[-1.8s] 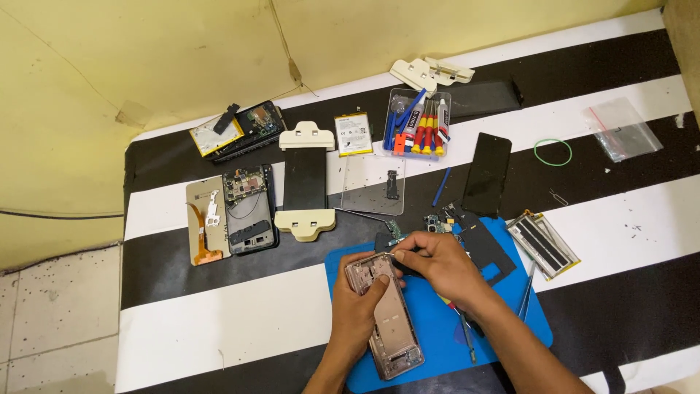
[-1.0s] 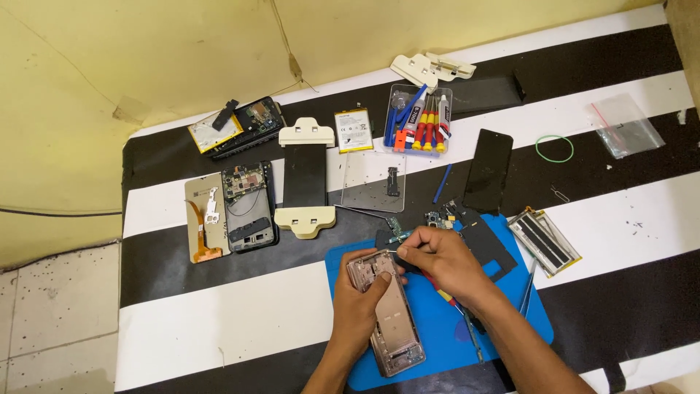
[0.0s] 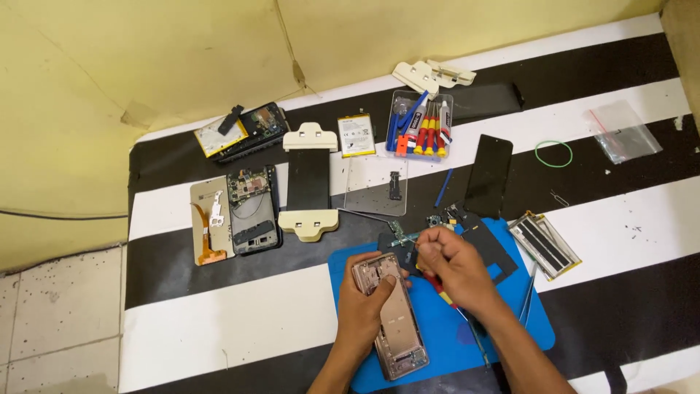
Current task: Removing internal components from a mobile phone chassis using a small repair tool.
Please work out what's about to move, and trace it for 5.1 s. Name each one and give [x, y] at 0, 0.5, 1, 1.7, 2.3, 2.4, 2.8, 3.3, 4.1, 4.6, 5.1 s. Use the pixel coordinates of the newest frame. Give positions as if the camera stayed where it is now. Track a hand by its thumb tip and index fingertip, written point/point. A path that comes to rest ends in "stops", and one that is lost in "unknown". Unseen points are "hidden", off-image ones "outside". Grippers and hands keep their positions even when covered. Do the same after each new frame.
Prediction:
thin black-handled metal repair tool: [420, 252] [400, 263] [403, 261] [408, 252] [413, 253] [405, 256] [415, 251] [426, 247] [425, 264] [419, 267] [418, 260]
right hand: [422, 245]/[417, 254] [389, 263]/[386, 254] [397, 261]/[397, 257] [407, 256]/[407, 253] [400, 258]/[400, 250] [396, 258]/[397, 254] [413, 251]/[412, 255] [419, 249]/[415, 248] [412, 261]/[409, 264] [407, 261]/[408, 263] [406, 259]/[406, 260]

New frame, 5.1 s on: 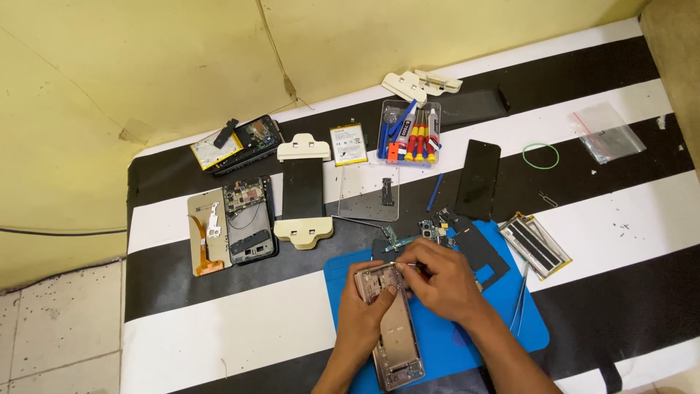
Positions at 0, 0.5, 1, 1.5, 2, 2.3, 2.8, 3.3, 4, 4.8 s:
right hand: [399, 265]/[399, 266] [395, 268]/[398, 266] [399, 268]/[398, 264] [397, 270]/[403, 268] [408, 266]/[409, 269] [405, 268]/[402, 267] [414, 262]/[405, 254] [410, 271]/[409, 269] [401, 273]/[395, 270] [410, 270]/[407, 269]

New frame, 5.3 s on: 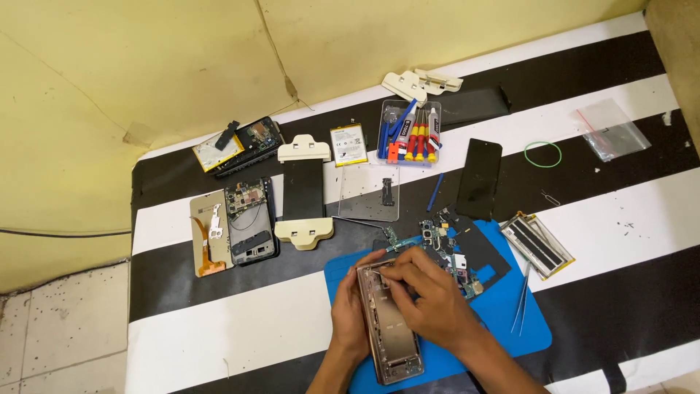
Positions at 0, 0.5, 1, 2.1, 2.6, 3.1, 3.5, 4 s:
thin black-handled metal repair tool: [398, 281] [393, 281] [398, 279] [389, 321] [388, 345] hidden hidden hidden
right hand: [388, 279]/[381, 270] [384, 277]/[376, 273] [388, 274]/[383, 274] [385, 322]/[377, 316] [394, 354]/[386, 356] outside/[395, 390] outside [401, 392]/[391, 384]

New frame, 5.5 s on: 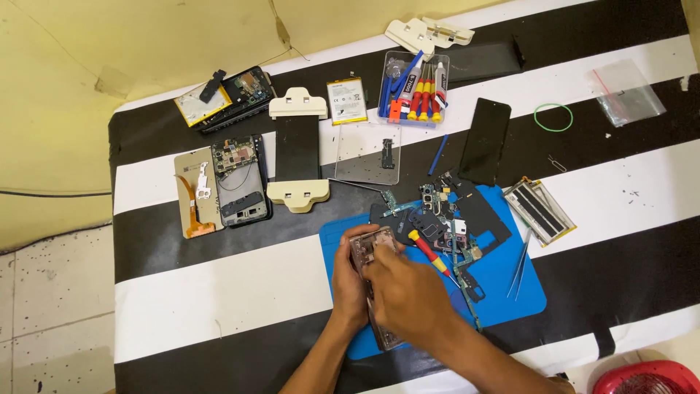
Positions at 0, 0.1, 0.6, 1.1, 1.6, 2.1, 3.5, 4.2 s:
left hand: [346, 236]/[377, 230] [346, 236]/[377, 230] [344, 235]/[377, 228] [333, 237]/[375, 229] [333, 239]/[371, 229] [337, 237]/[369, 228] [330, 238]/[369, 227] [327, 239]/[369, 227]
right hand: [375, 275]/[369, 278] [373, 288]/[372, 292] [388, 362]/[383, 351] [389, 337]/[382, 334] [376, 270]/[373, 276] [372, 285]/[368, 290] [385, 336]/[382, 332] [373, 298]/[377, 306]

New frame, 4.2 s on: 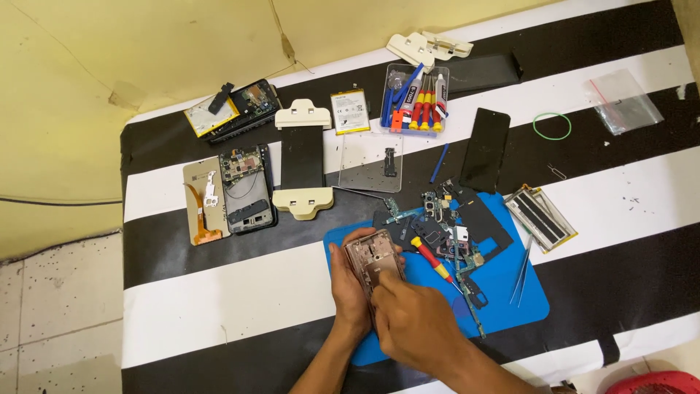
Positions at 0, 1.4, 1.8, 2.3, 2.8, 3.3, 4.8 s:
thin black-handled metal repair tool: hidden hidden hidden hidden hidden [397, 297] [388, 266]
right hand: [377, 302]/[381, 309] [369, 255]/[362, 263] [363, 248]/[355, 255] [376, 279]/[374, 287] [379, 286]/[375, 289] [386, 297]/[381, 291] [375, 263]/[369, 258]

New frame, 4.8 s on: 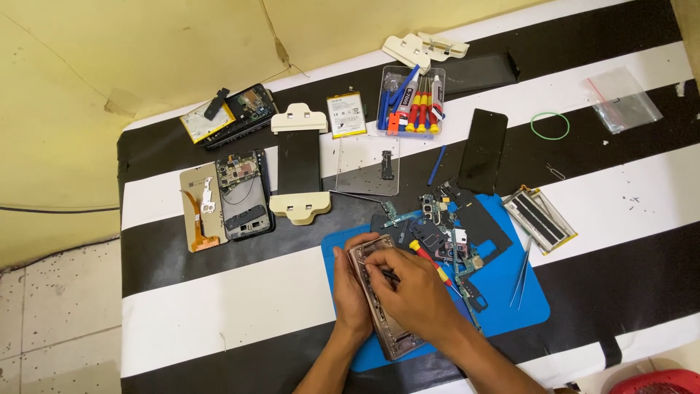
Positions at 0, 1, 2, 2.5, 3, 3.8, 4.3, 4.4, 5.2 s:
thin black-handled metal repair tool: [385, 273] [384, 300] [378, 278] [382, 303] [374, 297] [406, 333] [424, 353] [441, 365] [429, 342]
left hand: [336, 249]/[375, 239] [334, 249]/[372, 239] [335, 251]/[370, 239] [333, 251]/[372, 240] [333, 250]/[370, 239] [333, 249]/[372, 238] [333, 250]/[370, 241] [332, 249]/[370, 241] [320, 254]/[355, 239]
right hand: [372, 270]/[366, 264] [374, 301]/[370, 297] [368, 277]/[362, 276] [373, 305]/[368, 302] [370, 299]/[362, 294] [400, 375]/[391, 366] [422, 365]/[413, 364] [434, 359]/[425, 358] [415, 343]/[409, 334]

